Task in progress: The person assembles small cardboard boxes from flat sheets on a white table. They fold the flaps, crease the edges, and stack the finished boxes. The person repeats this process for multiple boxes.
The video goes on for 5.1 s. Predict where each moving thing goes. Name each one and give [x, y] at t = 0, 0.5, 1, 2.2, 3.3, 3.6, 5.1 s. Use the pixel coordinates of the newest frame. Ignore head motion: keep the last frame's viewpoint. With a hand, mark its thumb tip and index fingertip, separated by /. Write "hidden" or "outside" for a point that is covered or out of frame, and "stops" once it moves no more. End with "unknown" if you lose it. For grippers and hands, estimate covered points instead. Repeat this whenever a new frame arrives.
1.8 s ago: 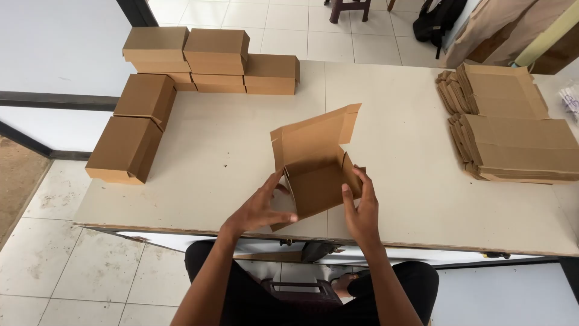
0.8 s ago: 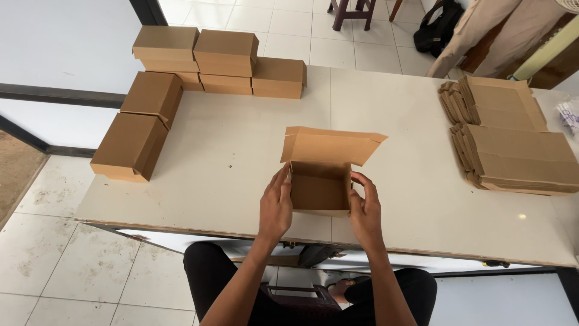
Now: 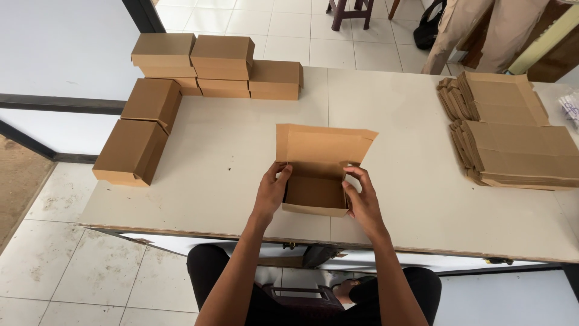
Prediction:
small brown cardboard box: [317, 179] [316, 184] [317, 192] [322, 182] [327, 181] [329, 178] [320, 175]
left hand: [288, 164]/[289, 162] [281, 173]/[290, 176] [299, 200]/[290, 160] [282, 191]/[287, 163] [298, 195]/[296, 173] [304, 197]/[300, 174] [320, 205]/[302, 173]
right hand: [347, 186]/[345, 171] [354, 181]/[356, 164] [343, 190]/[348, 173] [346, 192]/[354, 172] [352, 185]/[358, 167] [364, 182]/[360, 180] [346, 206]/[347, 188]

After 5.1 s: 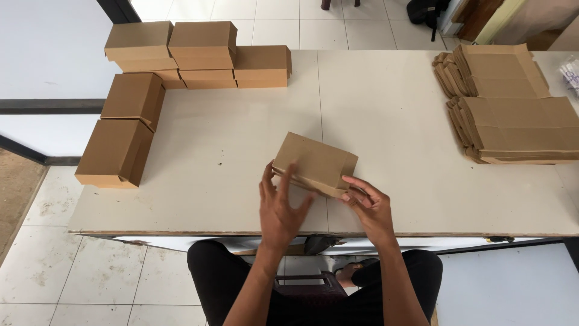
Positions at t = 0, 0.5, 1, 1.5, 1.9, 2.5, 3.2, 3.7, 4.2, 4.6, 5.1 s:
small brown cardboard box: [314, 165] [316, 163] [316, 163] [317, 166] [317, 164] [317, 164] [318, 165] [290, 61] [268, 43] stops
left hand: [315, 196]/[295, 165] [337, 199]/[305, 164] [338, 196]/[304, 163] [286, 183]/[290, 167] [289, 184]/[290, 169] [291, 190]/[301, 159] [290, 192]/[283, 147] [268, 189]/[264, 178] [265, 186]/[265, 181] stops
right hand: [342, 196]/[343, 176] [355, 187]/[342, 175] [341, 190]/[340, 175] [343, 193]/[345, 164] [338, 185]/[342, 161] [341, 192]/[334, 155] [342, 192]/[335, 159] [313, 85]/[312, 52] [286, 54]/[281, 31] [282, 54]/[277, 20] [356, 93]/[362, 66]

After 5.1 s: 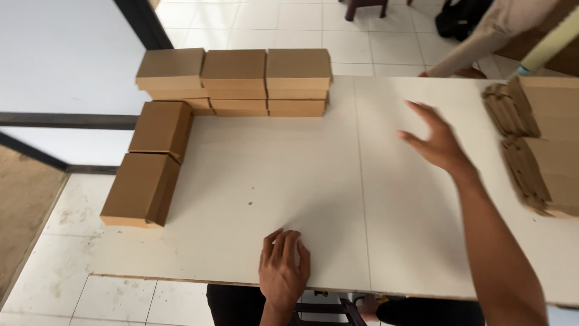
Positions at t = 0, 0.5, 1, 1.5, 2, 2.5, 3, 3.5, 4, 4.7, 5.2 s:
flat cardboard box sheet: [556, 142] [578, 150] outside [394, 230] [377, 234] [373, 229] [371, 228] [368, 218] [363, 213] stops
left hand: [298, 240]/[300, 236] [297, 246]/[303, 241] [301, 249]/[308, 244] [303, 249]/[309, 243] [339, 303]/[354, 284] [362, 274]/[364, 247] [369, 282]/[365, 250] [322, 271]/[312, 253] [366, 257]/[368, 232] [358, 268]/[357, 261] [342, 253]/[342, 240]
right hand: [401, 133]/[408, 103] [537, 194]/[547, 183] [555, 193]/[555, 185] [365, 288]/[370, 254] [397, 312]/[384, 293] [354, 291]/[357, 254] [409, 278]/[422, 240] [418, 277]/[427, 261] [370, 257]/[370, 233] [369, 274]/[368, 267] [371, 248]/[375, 235]

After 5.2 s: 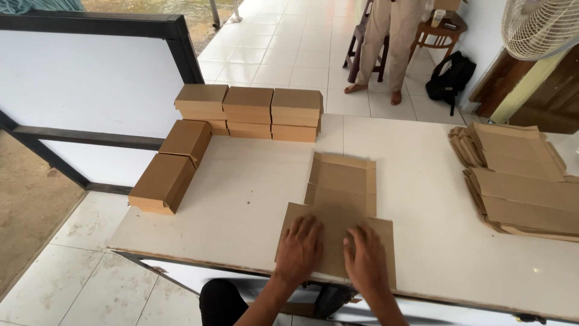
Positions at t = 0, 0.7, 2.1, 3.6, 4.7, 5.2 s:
left hand: [319, 238]/[320, 227] [331, 209]/[328, 193] [323, 189]/[323, 170] [324, 165]/[306, 154] [334, 166]/[335, 148] [345, 167]/[341, 166]
right hand: [346, 241]/[350, 230] [339, 208]/[353, 192] [351, 183]/[357, 177] [363, 167]/[376, 162] [350, 166]/[354, 157] [347, 166]/[348, 164]

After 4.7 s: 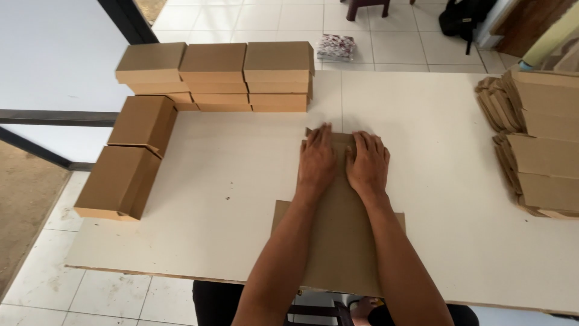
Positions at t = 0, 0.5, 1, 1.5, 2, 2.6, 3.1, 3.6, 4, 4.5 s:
flat cardboard box sheet: [339, 208] [340, 211] [338, 211] [338, 215] [335, 226] [339, 213] [337, 212] [337, 212] [342, 213] [348, 224]
left hand: [330, 149]/[330, 126] [343, 149]/[338, 147] [326, 162]/[318, 144] [321, 250]/[330, 230] [322, 304]/[331, 280] [318, 258]/[323, 232] [317, 256]/[324, 230] [317, 255]/[323, 229] [321, 258]/[325, 232] [329, 307]/[330, 289]
right hand: [349, 149]/[354, 135] [345, 149]/[347, 145] [353, 156]/[355, 145] [370, 157]/[369, 152] [338, 305]/[329, 253] [335, 263]/[334, 237] [378, 268]/[383, 246] [382, 282]/[392, 249] [357, 261]/[369, 217] [361, 308]/[369, 289]

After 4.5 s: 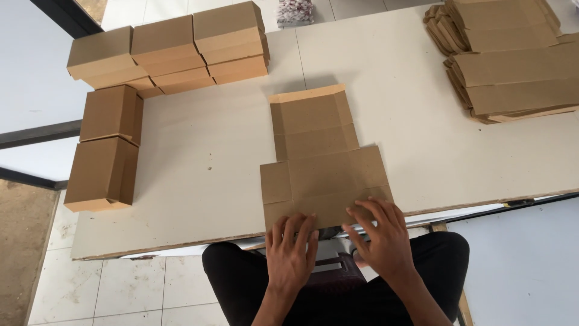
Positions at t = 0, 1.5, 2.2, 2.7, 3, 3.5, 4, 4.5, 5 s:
left hand: [315, 230]/[313, 216] [313, 160]/[306, 143] [288, 139]/[266, 124] [301, 129]/[293, 110] [309, 128]/[310, 125] [296, 109]/[286, 100] [295, 107]/[295, 84] [307, 109]/[303, 95] [301, 140]/[295, 122]
right hand: [344, 227]/[349, 210] [327, 154]/[332, 141] [332, 131]/[359, 107] [318, 122]/[320, 103] [317, 130]/[318, 124] [327, 101]/[338, 88] [325, 101]/[316, 73] [319, 102]/[318, 93] [335, 102]/[338, 88]

